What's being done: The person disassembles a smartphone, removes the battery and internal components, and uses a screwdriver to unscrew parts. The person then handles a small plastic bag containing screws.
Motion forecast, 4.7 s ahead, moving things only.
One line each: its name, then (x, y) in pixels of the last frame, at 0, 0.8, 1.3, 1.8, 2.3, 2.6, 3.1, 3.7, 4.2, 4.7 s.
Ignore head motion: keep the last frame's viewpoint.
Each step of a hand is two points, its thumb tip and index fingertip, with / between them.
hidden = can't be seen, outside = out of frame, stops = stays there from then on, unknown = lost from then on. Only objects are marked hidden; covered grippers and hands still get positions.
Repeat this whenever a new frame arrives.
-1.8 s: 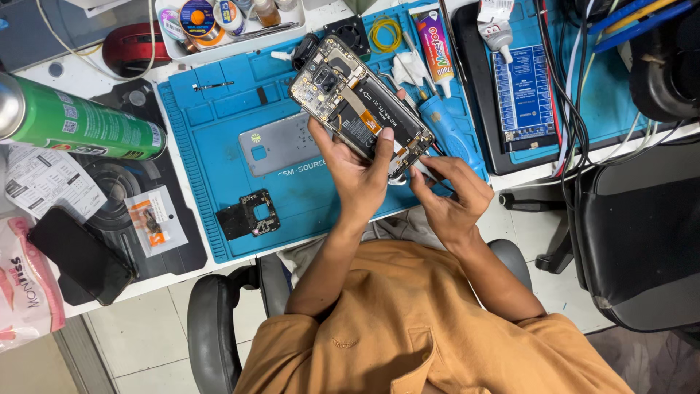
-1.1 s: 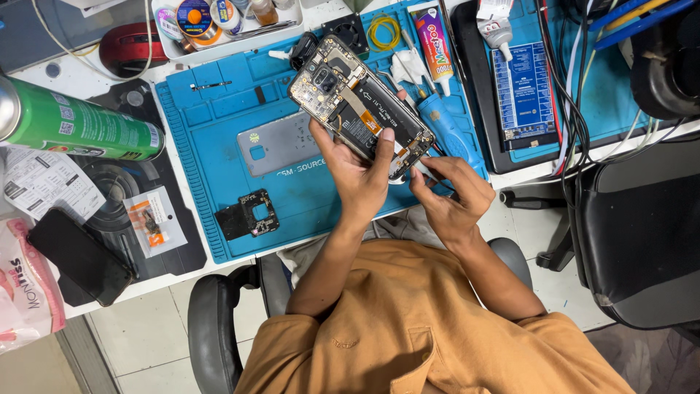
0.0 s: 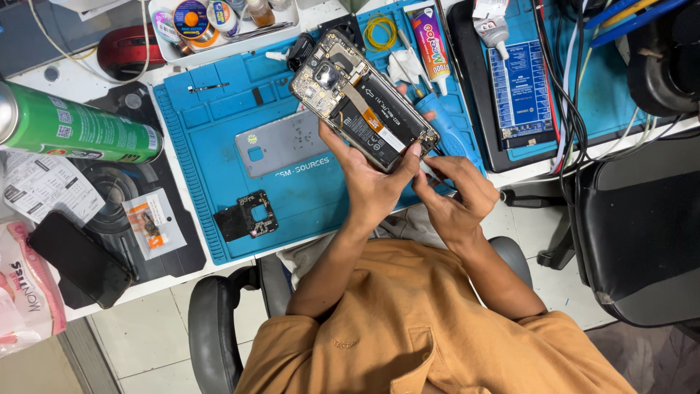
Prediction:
opened smartphone: (363, 102) (359, 103) (359, 103) (362, 106) (361, 108) (363, 107) (366, 107) (344, 94) (378, 134) (361, 156)
black ribbon flex cable: (386, 106) (381, 108) (381, 108) (385, 110) (385, 113) (387, 112) (390, 113) (366, 93) (404, 143) hidden
gray charging cable: (430, 171) (428, 168) (429, 170) (430, 173) (430, 173) (430, 174) (432, 173) (539, 212) hidden hidden
left hand: (418, 147)/(339, 96) (418, 146)/(345, 94) (415, 141)/(343, 89) (419, 144)/(350, 93) (421, 150)/(343, 97) (421, 145)/(345, 94) (422, 143)/(347, 92) (379, 142)/(318, 75) (389, 174)/(369, 132) (373, 209)/(343, 166)
right hand: (415, 168)/(430, 157) (419, 169)/(427, 163) (416, 169)/(429, 156) (416, 171)/(430, 158) (415, 171)/(429, 159) (415, 169)/(429, 159) (417, 168)/(432, 158) (553, 215)/(567, 208) (549, 210)/(562, 199) (354, 185)/(356, 185)

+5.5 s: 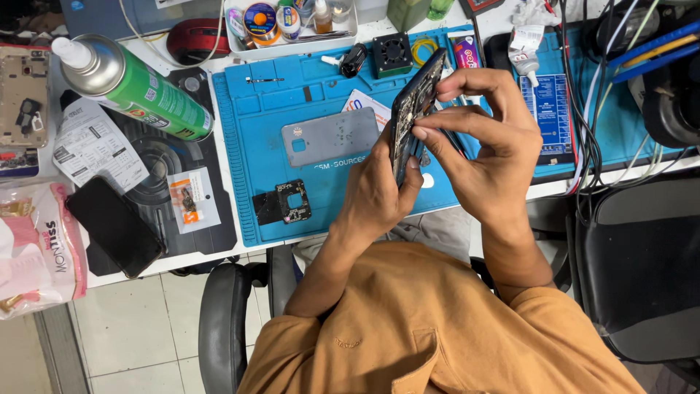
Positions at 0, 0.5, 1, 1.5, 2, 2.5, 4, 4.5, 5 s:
opened smartphone: (413, 115) (377, 108) (329, 120) (299, 137) (305, 141) (304, 143) (301, 122) (314, 127) (316, 128)
left hand: (416, 161)/(396, 123) (388, 152)/(358, 114) (349, 156)/(312, 121) (327, 164)/(292, 139) (333, 169)/(291, 148) (328, 173)/(287, 154) (317, 159)/(282, 130) (325, 164)/(296, 130) (326, 166)/(296, 130)
right hand: (415, 130)/(423, 117) (381, 119)/(383, 105) (336, 123)/(335, 112) (327, 120)/(324, 106) (315, 135)/(309, 124) (312, 137)/(305, 131) (308, 122)/(295, 102) (321, 117)/(310, 108) (322, 116)/(314, 108)

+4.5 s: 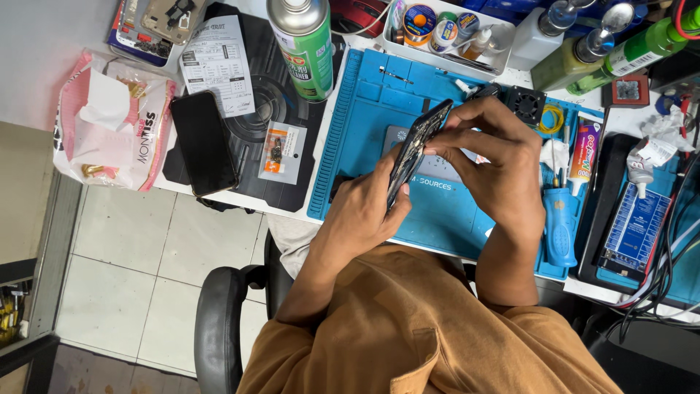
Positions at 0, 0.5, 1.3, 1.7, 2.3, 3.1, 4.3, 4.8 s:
opened smartphone: (416, 151) (416, 152) (346, 107) (346, 125) (356, 147) (361, 138) (353, 123) (354, 107)
black ribbon flex cable: hidden hidden (374, 113) (379, 128) (386, 141) (390, 139) (378, 125) (451, 171)
left hand: (405, 188)/(399, 145) (404, 190)/(397, 145) (390, 159)/(324, 104) (402, 165)/(317, 120) (406, 159)/(337, 146) (403, 169)/(349, 146) (399, 166)/(338, 124) (393, 167)/(328, 94)
right hand: (430, 148)/(430, 137) (432, 147)/(431, 138) (415, 167)/(425, 154) (411, 163)/(419, 149) (417, 159)/(422, 143) (412, 154)/(414, 140) (406, 160)/(409, 144) (497, 134)/(502, 144)

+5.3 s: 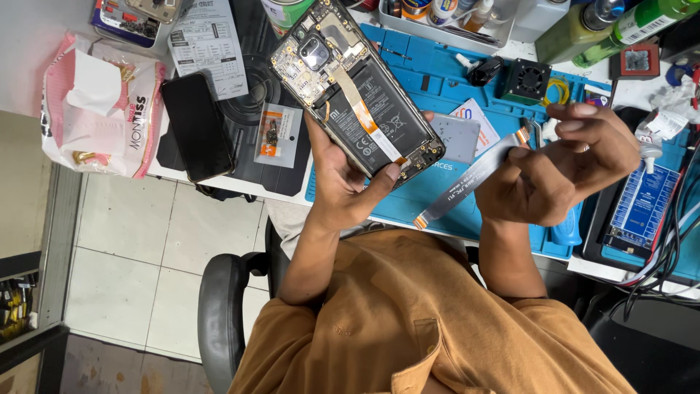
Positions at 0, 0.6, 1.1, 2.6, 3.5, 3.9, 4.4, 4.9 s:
opened smartphone: (357, 93) (357, 92) (364, 96) (342, 146) (448, 136) (449, 134) (451, 136) (457, 137)
black ribbon flex cable: (470, 181) (471, 184) hidden (431, 126) hidden hidden hidden hidden
left hand: (399, 163)/(322, 77) (397, 162)/(318, 76) (403, 172)/(335, 93) (341, 163)/(324, 122) (468, 212)/(401, 117) (489, 233)/(398, 115) (476, 234)/(402, 104) (476, 238)/(407, 112)
right hand: (525, 142)/(526, 152) (526, 154)/(530, 154) (481, 147)/(499, 140) (457, 135)/(456, 124) (495, 214)/(511, 176) (507, 207)/(528, 188) (482, 226)/(503, 206) (488, 228)/(503, 206)

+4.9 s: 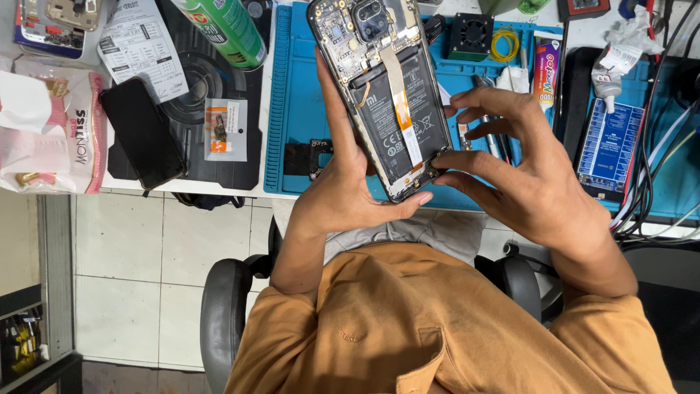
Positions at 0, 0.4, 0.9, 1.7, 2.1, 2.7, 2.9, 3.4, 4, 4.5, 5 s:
opened smartphone: (383, 93) (391, 94) (390, 85) (391, 93) (386, 88) (272, 95) (244, 118) (206, 147) (305, 122) (412, 101) (488, 70)
black motherboard cover: (306, 159) (306, 159) (306, 159) (306, 159) (306, 159) (306, 159) (306, 159) (296, 156) (352, 98) stops
white plastic pry pick: (461, 176) (461, 176) (461, 176) (461, 176) (461, 176) (461, 176) (461, 176) (461, 176) (461, 176) (463, 176) (490, 169)
left hand: (429, 194)/(321, 75) (425, 194)/(329, 70) (427, 191)/(330, 62) (424, 198)/(331, 72) (423, 189)/(327, 63) (277, 153)/(253, 85) (229, 165)/(218, 106) (196, 194)/(181, 137) (297, 165)/(289, 104) (411, 154)/(394, 76) (487, 164)/(441, 36)
right hand: (437, 180)/(442, 154) (440, 188)/(433, 161) (438, 188)/(435, 163) (443, 185)/(469, 154) (449, 183)/(476, 143) (485, 69)/(478, 74) (449, 82)/(438, 78) (313, 177)/(300, 119) (377, 159)/(383, 123) (464, 180)/(468, 167) (465, 184)/(467, 165)

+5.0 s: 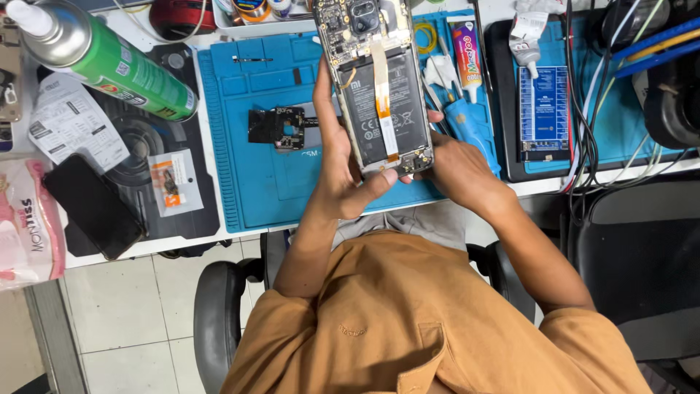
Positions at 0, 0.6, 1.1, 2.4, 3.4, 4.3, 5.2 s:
opened smartphone: (372, 74) (369, 78) (360, 89) (366, 85) (364, 83) (369, 82) (367, 75)
white plastic pry pick: (422, 161) (447, 144) (422, 154) (418, 152) (427, 153) (420, 153) (467, 146)
left hand: (395, 165)/(324, 52) (396, 170)/(309, 65) (399, 176)/(308, 72) (398, 173)/(308, 63) (402, 168)/(303, 50) (404, 166)/(312, 57) (406, 168)/(295, 50)
right hand: (418, 175)/(416, 156) (449, 150)/(459, 143) (430, 155)/(431, 146) (432, 144)/(428, 141) (431, 145)/(433, 134) (436, 151)/(428, 139) (474, 138)/(489, 132)

